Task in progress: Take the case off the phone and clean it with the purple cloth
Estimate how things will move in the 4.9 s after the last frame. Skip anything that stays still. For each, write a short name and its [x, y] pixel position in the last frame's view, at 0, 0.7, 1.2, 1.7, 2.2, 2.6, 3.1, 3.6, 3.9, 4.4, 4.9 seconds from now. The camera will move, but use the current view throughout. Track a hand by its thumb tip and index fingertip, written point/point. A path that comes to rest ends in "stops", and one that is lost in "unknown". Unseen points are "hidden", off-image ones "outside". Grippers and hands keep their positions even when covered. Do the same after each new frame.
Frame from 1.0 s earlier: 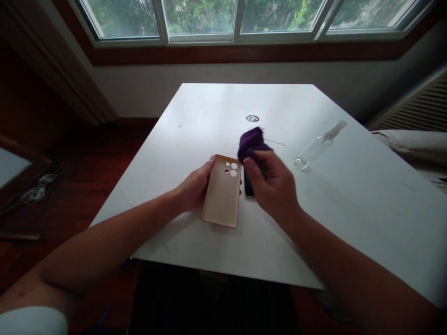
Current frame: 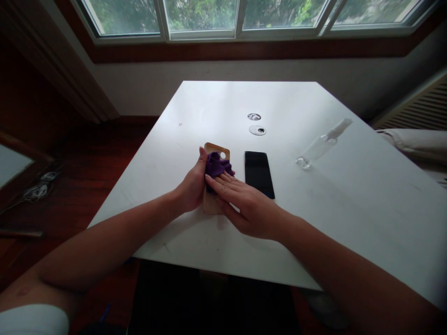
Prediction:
tan phone case: [216, 179] [214, 174] [223, 177] [222, 183] [225, 197] [220, 200] [220, 177] [218, 190] [218, 189] [215, 184] [214, 176]
purple cloth: [218, 168] [209, 191] [208, 197] [218, 186] [240, 167] [230, 176] [209, 205] [231, 181] [235, 170] [224, 185] [213, 205]
left hand: [202, 147]/[233, 168] [200, 147]/[232, 168] [210, 151]/[246, 178] [215, 153]/[244, 174] [225, 160]/[251, 184] [223, 159]/[245, 184] [213, 149]/[235, 167] [223, 155]/[236, 179] [227, 156]/[236, 173] [219, 153]/[227, 170] [212, 149]/[223, 158]
right hand: [225, 203]/[203, 177] [216, 207]/[205, 204] [214, 206]/[210, 202] [223, 194]/[218, 191] [244, 170]/[240, 163] [233, 180]/[230, 174] [218, 212]/[209, 212] [236, 186]/[230, 180] [241, 175]/[235, 173] [229, 199]/[225, 199] [222, 216]/[212, 219]

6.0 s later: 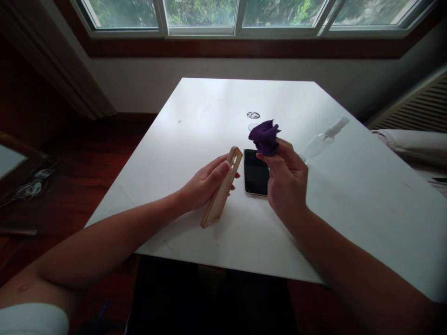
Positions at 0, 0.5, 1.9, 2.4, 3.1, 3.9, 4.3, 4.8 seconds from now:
tan phone case: [222, 188] [223, 193] [210, 190] [222, 192] [221, 174] [221, 196] [218, 191] [214, 177]
purple cloth: [265, 138] [246, 156] [218, 165] [232, 164] [213, 190] [237, 170] [241, 169] [231, 180]
left hand: [228, 160]/[238, 163] [238, 179]/[243, 159] [213, 153]/[222, 163] [224, 159]/[226, 157] [219, 156]/[222, 154] [229, 161]/[230, 161] [223, 156]/[224, 156] [212, 148]/[213, 147]
right hand: [265, 153]/[262, 142] [258, 173]/[250, 156] [221, 192]/[213, 179] [231, 175]/[229, 162] [215, 212]/[210, 209] [240, 163]/[234, 158] [240, 161]/[239, 157] [222, 187]/[221, 182]

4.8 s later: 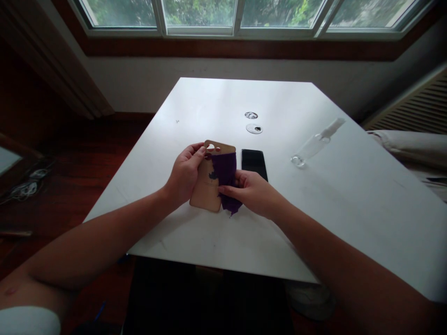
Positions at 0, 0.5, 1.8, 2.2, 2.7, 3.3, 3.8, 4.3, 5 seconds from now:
tan phone case: [210, 177] [220, 185] [208, 197] [207, 197] [207, 196] [213, 191] [226, 179] [224, 182] [221, 169]
purple cloth: [227, 181] [248, 170] [233, 174] [232, 176] [228, 175] [233, 174] [248, 167] [248, 180] [246, 166]
left hand: [208, 148]/[209, 147] [221, 155]/[221, 153] [227, 162]/[223, 149] [228, 166]/[225, 165] [215, 158]/[214, 162] [222, 157]/[217, 155] [228, 166]/[228, 165] [225, 162]/[223, 164] [215, 150]/[209, 153]
right hand: [218, 187]/[217, 182] [240, 155]/[235, 165] [222, 179]/[223, 162] [219, 183]/[219, 166] [239, 160]/[246, 150] [237, 160]/[233, 154] [253, 149]/[248, 143] [247, 152]/[240, 152] [257, 147]/[258, 142]

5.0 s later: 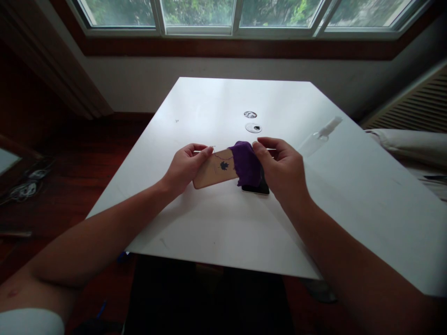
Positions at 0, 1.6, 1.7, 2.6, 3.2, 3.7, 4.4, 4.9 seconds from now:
tan phone case: [221, 167] [233, 152] [233, 152] [240, 176] [218, 197] [215, 194] [215, 200] [214, 204]
purple cloth: [246, 164] [256, 160] [255, 161] [253, 153] [233, 169] [235, 165] [234, 165] [245, 167]
left hand: [215, 148]/[209, 152] [220, 155]/[217, 152] [220, 155]/[217, 154] [232, 206]/[242, 166] [237, 182]/[227, 159] [224, 161]/[221, 165] [221, 163]/[218, 167] [224, 167]/[222, 168]
right hand: [256, 145]/[257, 140] [258, 145]/[263, 133] [262, 142]/[261, 134] [267, 137]/[257, 144] [243, 153]/[239, 162] [235, 164]/[243, 155] [248, 159]/[245, 155] [267, 153]/[257, 146]

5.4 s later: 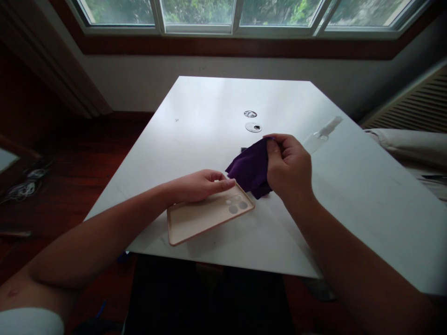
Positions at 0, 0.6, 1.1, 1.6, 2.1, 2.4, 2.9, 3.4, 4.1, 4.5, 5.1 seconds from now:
tan phone case: [210, 213] [216, 212] [216, 207] [222, 190] [230, 192] [228, 195] [222, 196] [213, 199] [210, 209] [210, 208] [219, 189]
purple cloth: [250, 169] [241, 173] [227, 172] [223, 161] [227, 164] [228, 166] [228, 176] [228, 184] [231, 201] [231, 199] [236, 178]
left hand: [238, 181]/[227, 193] [238, 185]/[234, 190] [233, 176]/[235, 177] [222, 161]/[228, 163] [230, 167]/[227, 172] [230, 165]/[227, 176] [225, 158]/[227, 169] [227, 162]/[231, 167] [236, 176]/[233, 189] [235, 175]/[235, 186] [229, 160]/[222, 169]
right hand: [269, 141]/[265, 138] [255, 162]/[249, 149] [239, 189]/[224, 178] [245, 187]/[232, 181] [228, 180]/[225, 170] [228, 182]/[224, 180] [221, 203]/[219, 193] [246, 149]/[242, 155] [239, 164]/[241, 172] [240, 157]/[242, 158] [244, 154]/[244, 164]

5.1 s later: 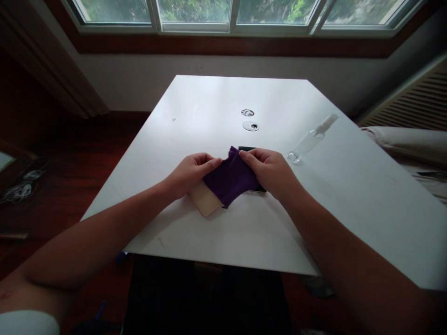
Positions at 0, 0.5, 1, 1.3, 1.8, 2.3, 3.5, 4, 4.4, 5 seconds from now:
tan phone case: [215, 188] [217, 174] [225, 154] [223, 156] [226, 155] [230, 158] [239, 152] [233, 157] [233, 157] [238, 160]
purple cloth: [232, 177] [235, 168] [238, 154] [230, 156] [233, 156] [234, 160] [236, 154] [233, 158] [233, 158] [238, 165]
left hand: [225, 159]/[219, 167] [206, 142]/[208, 153] [212, 149]/[203, 145] [218, 157]/[207, 159] [214, 152]/[205, 157] [209, 151]/[204, 156] [197, 147]/[194, 153] [202, 149]/[201, 155] [209, 154]/[208, 156] [223, 169]/[222, 172]
right hand: [240, 152]/[240, 162] [250, 144]/[249, 156] [257, 139]/[255, 149] [249, 143]/[247, 151] [254, 142]/[251, 148] [251, 144]/[249, 150] [263, 135]/[260, 141] [251, 143]/[250, 141] [250, 146]/[251, 142] [250, 149]/[253, 145]

